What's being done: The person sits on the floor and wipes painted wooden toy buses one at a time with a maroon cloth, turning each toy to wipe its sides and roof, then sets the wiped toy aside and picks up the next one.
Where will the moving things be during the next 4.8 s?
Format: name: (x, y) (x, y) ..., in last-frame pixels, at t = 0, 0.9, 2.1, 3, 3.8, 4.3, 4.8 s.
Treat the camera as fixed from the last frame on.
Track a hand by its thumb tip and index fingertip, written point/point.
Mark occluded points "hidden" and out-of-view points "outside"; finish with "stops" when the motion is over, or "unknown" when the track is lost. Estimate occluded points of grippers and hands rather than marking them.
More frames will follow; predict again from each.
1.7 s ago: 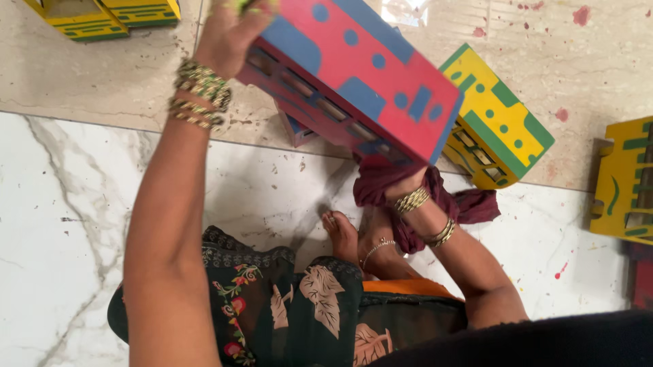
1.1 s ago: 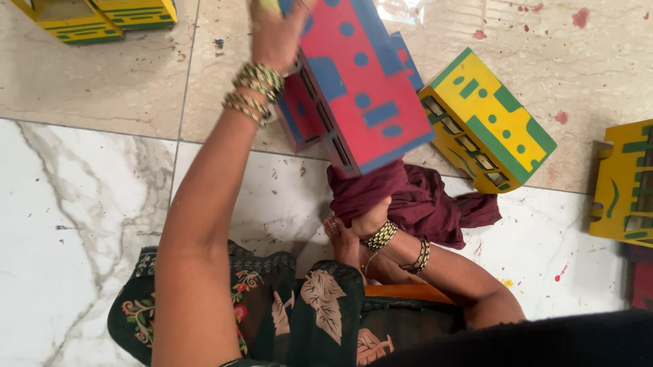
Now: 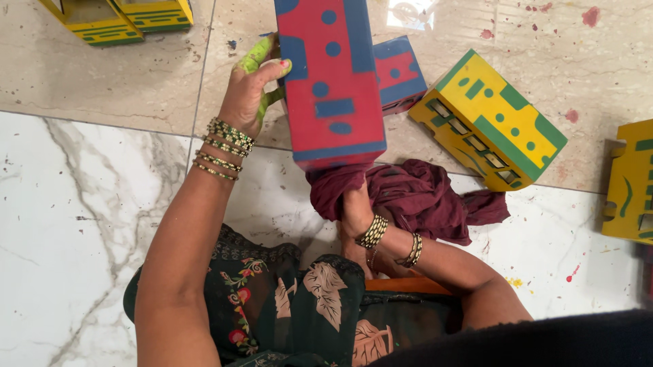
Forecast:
red and blue wooden toy bus: (329, 73) (335, 82) (314, 94) (312, 89) (296, 87) (302, 96) (296, 95)
maroon cloth: (403, 196) (402, 200) (402, 164) (399, 164) (399, 163) (404, 178) (401, 177)
left hand: (284, 66)/(285, 35) (364, 145)/(315, 50) (305, 148)/(284, 56) (287, 133)/(272, 46) (243, 117)/(239, 50) (249, 122)/(251, 57) (237, 112)/(245, 54)
right hand: (345, 175)/(337, 164) (321, 213)/(313, 199) (396, 38)/(412, 10) (403, 51)/(415, 21) (396, 90)/(414, 73) (376, 109)/(369, 85) (373, 108)/(366, 76)

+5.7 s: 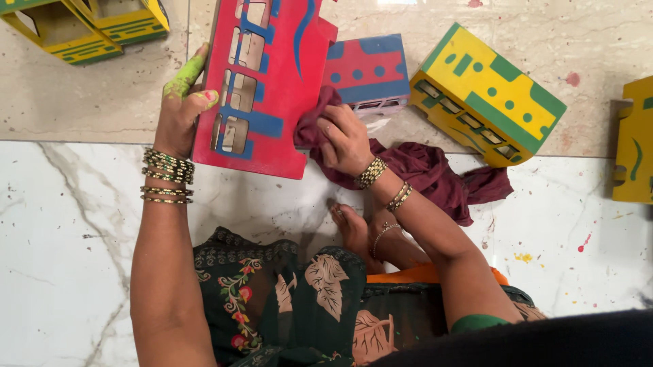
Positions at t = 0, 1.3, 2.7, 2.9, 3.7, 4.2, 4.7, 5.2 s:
red and blue wooden toy bus: (263, 76) (225, 83) (213, 99) stops
red and blue wooden toy bus: (352, 76) (352, 76) (352, 76) (352, 76) (334, 105) (337, 104) stops
maroon cloth: (408, 171) (380, 153) (378, 152) (379, 152) (387, 164) (407, 168) (407, 164) (391, 159)
left hand: (207, 97)/(206, 46) (234, 109)/(171, 36) (271, 140)/(224, 65) (308, 127)/(283, 40) (316, 157)/(268, 94) (309, 156)/(260, 92) (309, 155)/(266, 88) (310, 153)/(266, 85)
right hand: (321, 144)/(311, 127) (363, 93)/(364, 66) (360, 96)/(364, 67) (366, 102)/(364, 78) (352, 100)/(361, 72) (325, 118)/(321, 96) (336, 93)/(342, 68) (360, 71)/(359, 51)

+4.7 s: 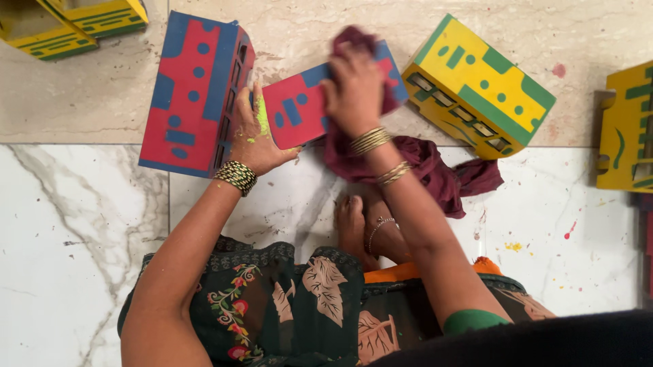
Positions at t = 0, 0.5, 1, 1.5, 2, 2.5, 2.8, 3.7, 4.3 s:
red and blue wooden toy bus: (330, 99) (329, 95) (328, 91) (325, 96) (335, 90) (319, 85) (324, 84) (322, 84) (331, 78)
maroon cloth: (398, 158) (382, 153) (397, 164) (380, 148) (404, 166) stops
left hand: (299, 151)/(253, 83) (300, 148)/(253, 79) (299, 141)/(249, 88) (307, 144)/(243, 81) (295, 144)/(277, 75) (288, 138)/(268, 69) (281, 135)/(273, 69) (290, 118)/(283, 75) (301, 105)/(289, 68)
right hand: (325, 86)/(331, 61) (349, 64)/(348, 43) (283, 118)/(270, 95) (377, 62)/(376, 45) (306, 147)/(291, 134) (358, 93)/(375, 69) (297, 145)/(290, 122) (308, 139)/(293, 125) (351, 107)/(355, 81)

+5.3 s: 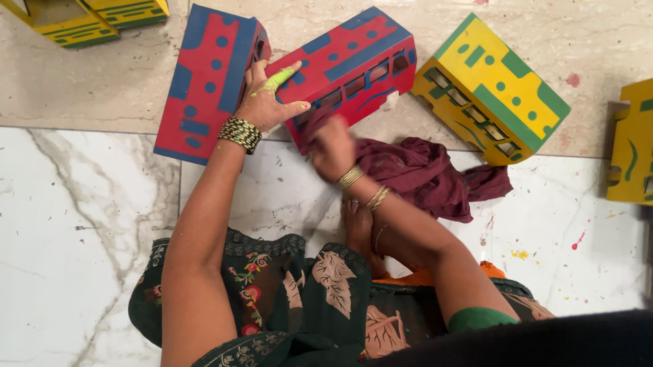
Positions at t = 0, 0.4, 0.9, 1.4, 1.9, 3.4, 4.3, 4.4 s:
red and blue wooden toy bus: (340, 76) (342, 75) (336, 75) (339, 78) (336, 81) (345, 99) (324, 111) (316, 113)
maroon cloth: (408, 171) (419, 169) (412, 175) (406, 172) (416, 170) (423, 160) (424, 188) (423, 185)
left hand: (307, 111)/(299, 66) (310, 111)/(300, 65) (307, 107)/(295, 62) (307, 120)/(292, 60) (301, 127)/(284, 62) (293, 133)/(316, 70) (327, 108)/(292, 56) (339, 123)/(293, 67)
right hand: (324, 139)/(321, 132) (366, 111)/(371, 94) (321, 146)/(318, 139) (307, 154)/(301, 154) (329, 113)/(328, 84) (479, 90)/(475, 87) (339, 159)/(363, 150) (321, 166)/(355, 160)

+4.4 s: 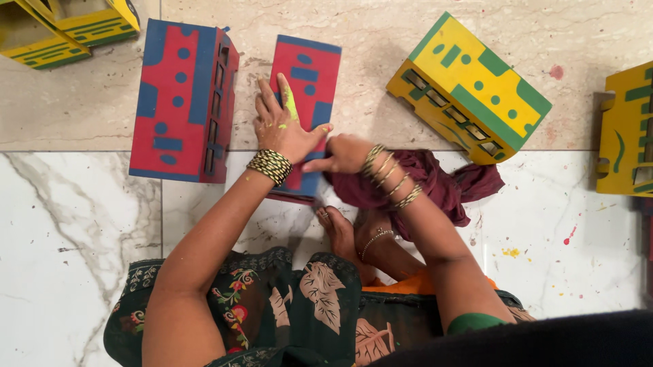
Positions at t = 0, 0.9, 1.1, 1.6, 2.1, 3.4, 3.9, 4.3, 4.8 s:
red and blue wooden toy bus: (301, 118) (304, 131) (309, 121) (307, 134) (304, 133) (312, 132) (311, 129) (305, 130) (300, 128)
maroon cloth: (413, 186) (397, 178) (381, 184) (401, 177) (403, 178) (408, 181) stops
left hand: (325, 127)/(275, 74) (294, 108)/(277, 76) (294, 107)/(281, 78) (330, 138)/(299, 81) (318, 130)/(288, 80) (320, 127)/(291, 76) (317, 124)/(289, 73) (305, 124)/(281, 76) (295, 117)/(272, 73)
right hand: (309, 171)/(344, 163) (302, 149)/(313, 120) (292, 218)/(285, 189) (343, 106)/(355, 79) (335, 120)/(344, 93) (332, 149)/(350, 129) (354, 116)/(354, 103) (350, 121)/(348, 109) (380, 122)/(376, 104)

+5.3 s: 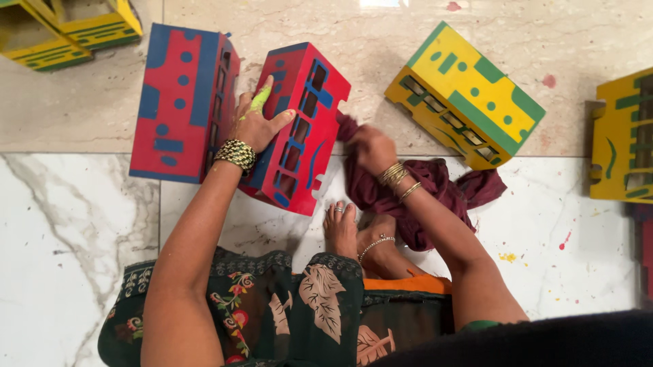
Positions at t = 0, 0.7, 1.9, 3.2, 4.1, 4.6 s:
red and blue wooden toy bus: (296, 128) (299, 130) (321, 126) (328, 132) stops
maroon cloth: (413, 192) (411, 193) (412, 184) (395, 173) (387, 168) (395, 183)
left hand: (292, 115)/(268, 76) (301, 122)/(278, 74) (332, 120)/(305, 81) (297, 98)/(300, 90) (296, 100)/(307, 99) (307, 107)/(306, 87)
right hand: (362, 147)/(351, 139) (306, 209)/(311, 200) (357, 109)/(364, 85) (316, 106)/(311, 95) (318, 89)/(314, 67) (325, 174)/(324, 165)

